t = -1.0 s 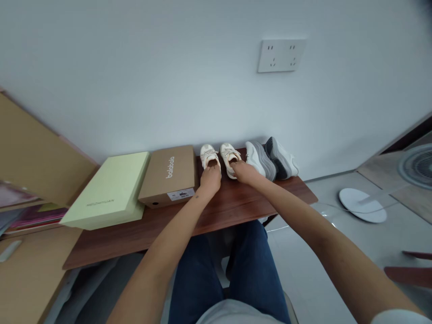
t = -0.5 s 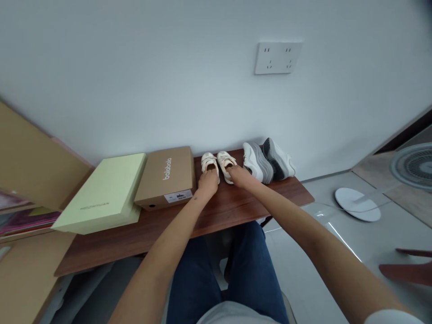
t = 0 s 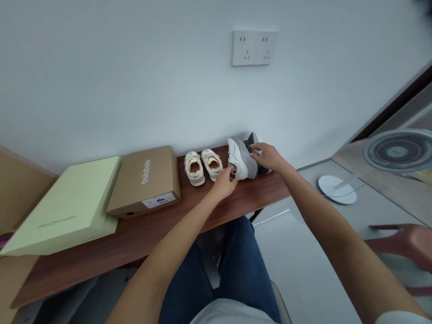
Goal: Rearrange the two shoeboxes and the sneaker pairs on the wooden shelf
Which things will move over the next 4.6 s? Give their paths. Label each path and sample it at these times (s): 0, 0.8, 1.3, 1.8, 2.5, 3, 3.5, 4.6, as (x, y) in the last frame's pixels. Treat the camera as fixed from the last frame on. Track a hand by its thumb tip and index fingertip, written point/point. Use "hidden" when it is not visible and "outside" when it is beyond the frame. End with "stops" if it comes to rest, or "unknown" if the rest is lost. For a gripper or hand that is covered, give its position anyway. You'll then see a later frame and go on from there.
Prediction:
pale green shoebox: (67, 205) (67, 205) (67, 205) (67, 205) (67, 205) (67, 205) (79, 205) (72, 200)
white and grey sneaker: (241, 158) (236, 152) (237, 150) (237, 152) (239, 157) stops
white and grey sneaker: (259, 152) (267, 148) (260, 149) stops
left hand: (236, 179)/(235, 167) (244, 171)/(242, 165) (249, 169)/(248, 162) (252, 169)/(250, 162) (213, 181)/(208, 163) (22, 272)/outside outside/(19, 239) (54, 224)/(30, 211)
right hand: (251, 157)/(248, 148) (272, 163)/(271, 157) (266, 163)/(264, 157) (264, 164)/(262, 159) (239, 159)/(232, 146) (130, 224)/(119, 206) (117, 223)/(116, 192) (85, 213)/(83, 210)

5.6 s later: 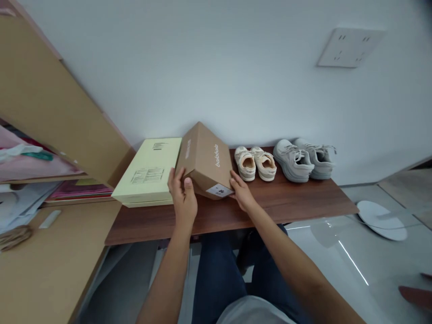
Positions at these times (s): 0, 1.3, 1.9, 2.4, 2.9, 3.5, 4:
left hand: (192, 181)/(178, 167) (258, 181)/(252, 169) (249, 166)/(245, 168) (273, 194)/(258, 181) (309, 167)/(306, 163) (294, 168)/(287, 166) (302, 185)/(287, 172)
right hand: (229, 178)/(227, 172) (266, 175)/(270, 164) (277, 165)/(275, 165) (323, 172)/(319, 167) (319, 165)/(329, 158) (332, 163)/(326, 165) (347, 168)/(349, 171)

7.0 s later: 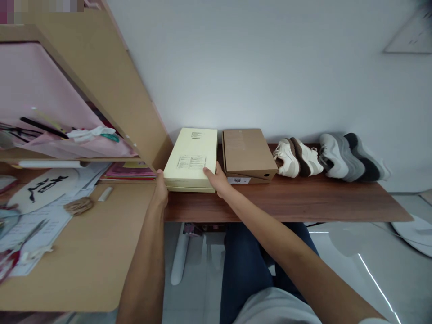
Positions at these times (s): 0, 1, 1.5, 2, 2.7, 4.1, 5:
pale green shoebox: (192, 159) (188, 155) (194, 155) (199, 154) (190, 158) stops
left hand: (158, 168)/(172, 166) (162, 165)/(157, 161) (174, 166)/(167, 158) (183, 173)/(186, 173) (158, 173)/(157, 174) (164, 170)/(163, 169) (231, 156)/(222, 147)
right hand: (203, 166)/(212, 157) (192, 164)/(202, 155) (195, 161)/(207, 149) (208, 162)/(217, 147) (210, 164)/(210, 152) (208, 175)/(212, 166) (257, 150)/(256, 139)

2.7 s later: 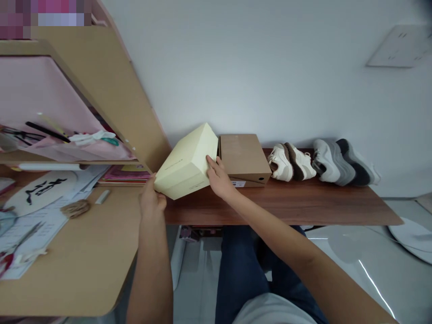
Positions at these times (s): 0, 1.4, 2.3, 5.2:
brown cardboard shoebox: (244, 160) (244, 160) (244, 160) (245, 148)
left hand: (156, 176)/(155, 177) (162, 173)/(161, 172) (227, 160)/(219, 151) (223, 160)/(215, 152)
right hand: (206, 168)/(207, 156) (204, 178)/(209, 169) (251, 154)/(251, 144) (276, 156)/(267, 150)

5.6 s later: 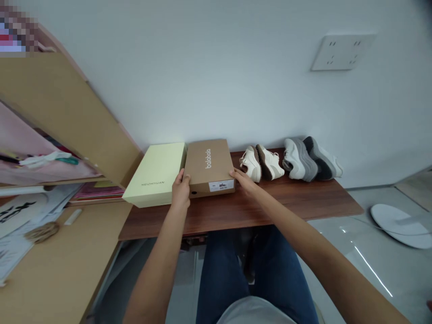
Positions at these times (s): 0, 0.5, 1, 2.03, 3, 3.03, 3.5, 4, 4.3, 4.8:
small cream sneaker: (250, 164) (250, 164) (250, 164) (250, 163) (243, 157) (243, 157) (241, 161) stops
small cream sneaker: (271, 164) (271, 164) (271, 164) (270, 161) (267, 157) (267, 157) (261, 161) (265, 162) stops
left hand: (189, 175)/(184, 169) (188, 178)/(183, 171) (188, 175)/(183, 168) (251, 176)/(244, 164) (249, 175)/(250, 168) (248, 176)/(250, 169) (246, 177)/(248, 172) (268, 168)/(268, 158) (290, 175)/(291, 164) (297, 177)/(290, 169)

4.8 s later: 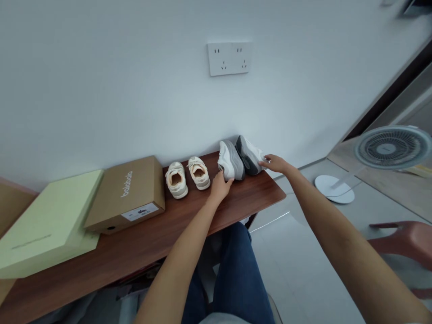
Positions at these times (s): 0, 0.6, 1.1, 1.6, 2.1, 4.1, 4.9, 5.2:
white and grey sneaker: (230, 160) (225, 158) (220, 157) (222, 161) (222, 160) (225, 166) stops
white and grey sneaker: (251, 155) (253, 148) (242, 152) (240, 155) (239, 156) hidden (243, 160) (243, 160)
left hand: (231, 180)/(225, 173) (230, 172)/(229, 168) (233, 173)/(232, 167) (235, 176)/(234, 170) (234, 175)/(233, 169) (223, 184)/(221, 181) (175, 190)/(179, 191) (159, 226)/(152, 218)
right hand: (258, 164)/(262, 161) (254, 159)/(255, 153) (249, 165)/(246, 158) (248, 168)/(245, 162) (247, 166)/(243, 158) unknown

